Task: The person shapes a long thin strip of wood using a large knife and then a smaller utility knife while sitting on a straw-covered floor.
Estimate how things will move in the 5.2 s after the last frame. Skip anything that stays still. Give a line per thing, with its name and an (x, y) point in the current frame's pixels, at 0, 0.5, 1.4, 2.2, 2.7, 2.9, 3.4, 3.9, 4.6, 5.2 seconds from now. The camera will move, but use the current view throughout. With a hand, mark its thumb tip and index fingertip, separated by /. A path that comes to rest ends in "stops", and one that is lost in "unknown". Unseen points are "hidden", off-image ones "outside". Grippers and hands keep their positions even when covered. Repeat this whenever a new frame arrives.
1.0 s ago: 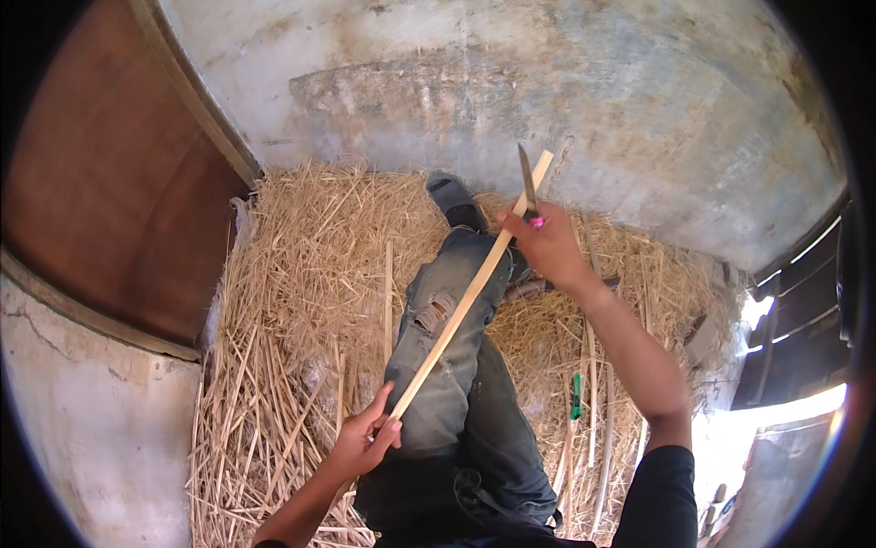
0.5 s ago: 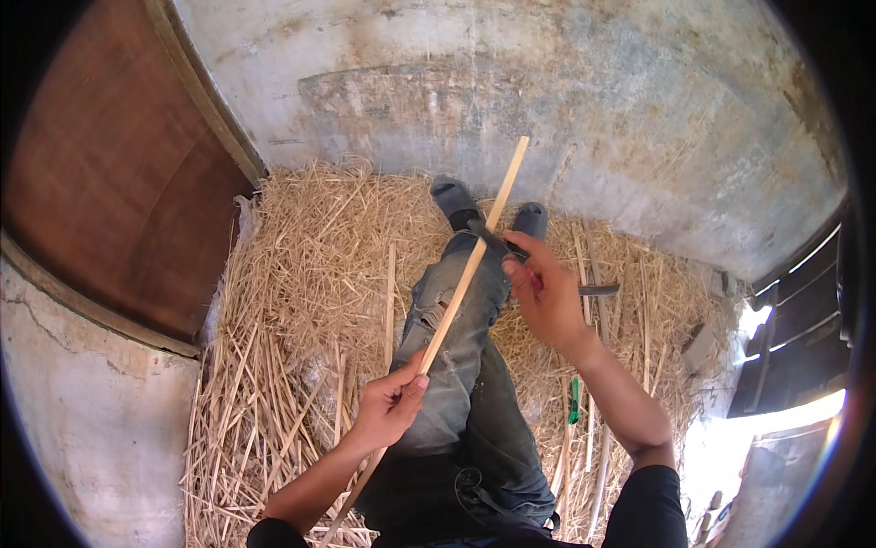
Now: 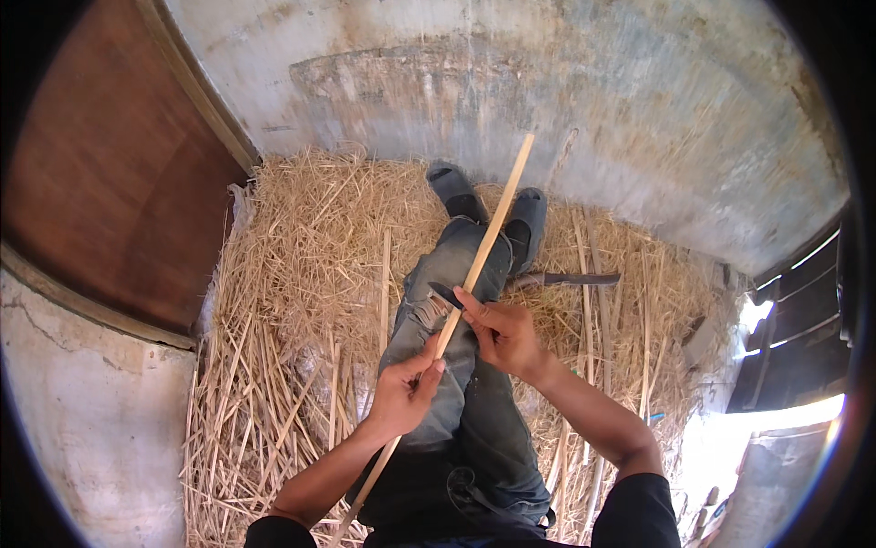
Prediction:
long thin wood strip: (448, 333) (446, 332) (437, 335) (450, 325) (450, 329) (448, 327) (469, 314) (463, 300) (438, 334) (429, 337)
small pink-handled knife: (456, 301) (438, 337) (466, 271) (449, 345) (501, 244) (489, 267) (583, 181) (530, 217) (501, 245) (477, 269)
left hand: (442, 368)/(439, 339) (442, 364)/(440, 335) (424, 352)/(444, 334) (443, 353)/(451, 327) (446, 355)/(449, 325) (442, 359)/(444, 328) (430, 381)/(435, 348) (425, 393)/(430, 384) (427, 350)/(452, 353) (423, 337)/(440, 358)
right hand: (476, 322)/(461, 287) (469, 351)/(430, 326) (486, 313)/(463, 277) (460, 348)/(482, 348) (498, 262)/(518, 274) (495, 256)/(513, 261) (584, 182)/(587, 196) (507, 228)/(504, 233) (482, 254)/(479, 273) (478, 280)/(503, 291)

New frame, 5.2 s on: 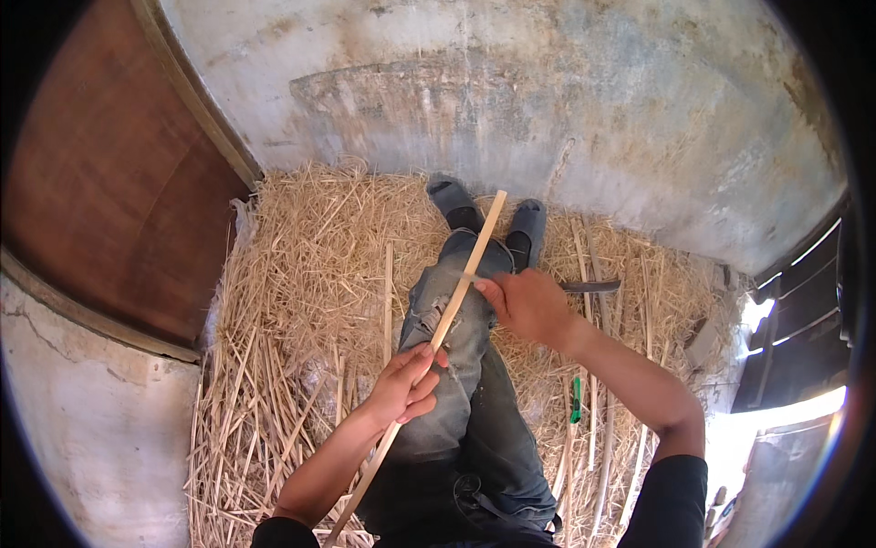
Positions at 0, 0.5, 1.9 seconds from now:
long thin wood strip: (431, 348) (437, 352) (454, 334)
small pink-handled knife: (476, 281) (457, 314) (527, 211)
left hand: (425, 348)/(442, 368) (431, 355)/(445, 375) (428, 382)/(439, 362)
right hand: (478, 292)/(503, 301) (474, 306)/(503, 309) (535, 226)/(532, 241)

